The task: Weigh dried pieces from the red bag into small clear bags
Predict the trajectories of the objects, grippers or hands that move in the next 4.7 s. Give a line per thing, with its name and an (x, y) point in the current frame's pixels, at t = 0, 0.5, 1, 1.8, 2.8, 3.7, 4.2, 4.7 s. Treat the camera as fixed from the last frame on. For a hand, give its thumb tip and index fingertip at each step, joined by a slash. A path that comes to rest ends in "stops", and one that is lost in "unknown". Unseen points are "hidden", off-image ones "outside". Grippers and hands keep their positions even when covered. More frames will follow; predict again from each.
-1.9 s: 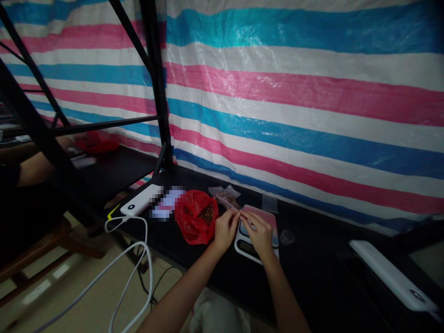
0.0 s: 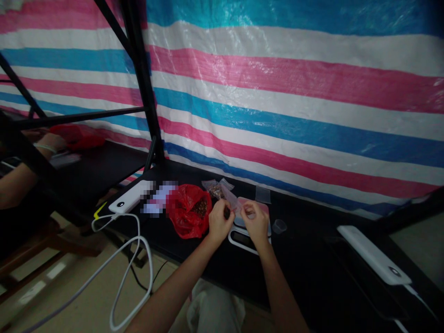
small clear plastic bag: (230, 199) (233, 204) (239, 214) (241, 214) (239, 214) (245, 208) stops
left hand: (231, 211)/(231, 210) (230, 214)/(233, 206) (242, 219)/(240, 202) (242, 220)/(242, 202) (242, 218)/(239, 202) (238, 213)/(236, 200) (235, 212)/(236, 203) (205, 228)/(208, 218)
right hand: (243, 208)/(243, 206) (242, 208)/(239, 206) (244, 207)/(238, 203) (244, 207)/(240, 203) (244, 208)/(238, 202) (253, 202)/(253, 207) (260, 205)/(262, 208) (276, 226)/(282, 211)

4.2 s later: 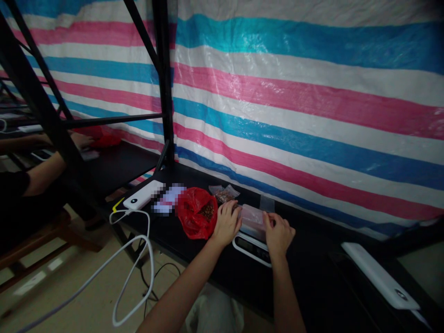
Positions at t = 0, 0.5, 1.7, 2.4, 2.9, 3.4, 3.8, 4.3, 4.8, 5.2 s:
small clear plastic cup: (283, 235) (282, 235) (205, 222) (218, 218) (215, 217) (213, 216) stops
left hand: (241, 218)/(242, 209) (212, 229)/(216, 220) (193, 194)/(199, 190) (204, 203)/(201, 203) (204, 196)/(203, 201) (206, 194)/(207, 197) (204, 195)/(203, 198) (193, 219)/(197, 214) (185, 206)/(186, 211) (187, 208)/(190, 208)
right hand: (265, 213)/(267, 216) (279, 236)/(286, 221) (205, 227)/(206, 212) (224, 219)/(221, 213) (218, 211)/(215, 209) (215, 218)/(213, 207) (213, 221)/(211, 209) stops

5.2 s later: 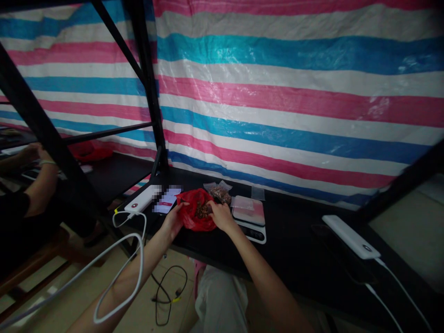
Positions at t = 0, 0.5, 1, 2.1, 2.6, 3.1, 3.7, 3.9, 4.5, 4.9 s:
small clear plastic bag: (243, 203) (243, 203) (243, 203) (253, 207) (253, 206) (254, 207) (253, 205) (253, 202) (252, 204) (247, 209)
small clear plastic cup: (207, 208) (207, 209) (208, 208) (269, 206) (269, 204) (268, 204) (265, 200) (263, 197) (264, 193) (273, 206)
left hand: (185, 205)/(187, 204) (186, 206)/(190, 205) (182, 206)/(185, 202) (253, 216)/(252, 196) (255, 213)/(253, 197) (259, 213)/(258, 201) (262, 208)/(259, 198) (262, 205)/(258, 195) (260, 208)/(258, 197) (225, 216)/(228, 209)
right hand: (210, 215)/(207, 205) (210, 215)/(207, 206) (207, 213)/(208, 204) (267, 211)/(268, 201) (267, 211)/(267, 201) (269, 210)/(265, 200) (267, 203)/(259, 196) (266, 198)/(258, 193) (269, 195)/(261, 189) (273, 211)/(273, 201)

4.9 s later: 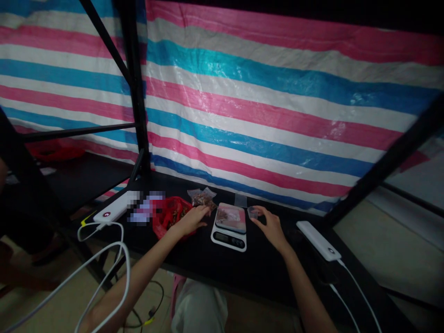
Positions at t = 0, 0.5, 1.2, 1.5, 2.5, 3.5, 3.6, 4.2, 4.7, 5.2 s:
small clear plastic cup: (254, 213) (255, 222) (256, 220) (256, 221) (255, 224) (189, 217) stops
left hand: (208, 223)/(211, 216) (200, 224)/(199, 222) (232, 217)/(230, 218) (234, 219)/(234, 204) (230, 211)/(232, 201) (178, 210)/(178, 206) (178, 210)/(179, 206) (178, 206)/(180, 203) (183, 203)/(186, 198) (179, 204)/(184, 203)
right hand: (253, 217)/(254, 207) (254, 226)/(257, 217) (232, 219)/(229, 218) (245, 213)/(243, 212) (253, 229)/(258, 220) (189, 221)/(189, 213) (187, 223)/(188, 216) (185, 224)/(189, 219) (185, 221)/(186, 214) (186, 222)/(185, 212)

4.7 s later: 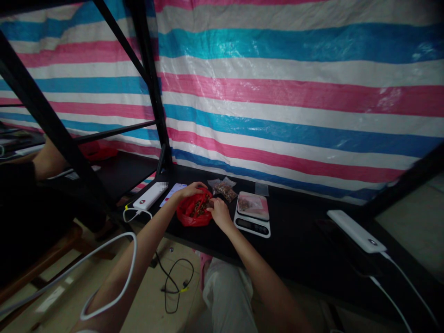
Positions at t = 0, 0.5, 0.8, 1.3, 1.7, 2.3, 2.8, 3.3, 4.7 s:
small clear plastic cup: (210, 204) (209, 204) (209, 204) (221, 196) (269, 197) (273, 206) (273, 207) (277, 209) (266, 189)
left hand: (204, 193)/(207, 188) (201, 194)/(205, 192) (202, 191)/(207, 190) (198, 192)/(205, 188) (222, 217)/(224, 211) (213, 203)/(212, 202) (220, 198)/(224, 194) (263, 210)/(262, 196) (264, 202)/(261, 184)
right hand: (208, 209)/(208, 203) (209, 210)/(207, 201) (208, 210)/(206, 201) (219, 200)/(221, 192) (268, 200)/(272, 193) (272, 209)/(275, 202) (271, 210)/(274, 202) (274, 210)/(278, 203) (269, 195)/(259, 185)

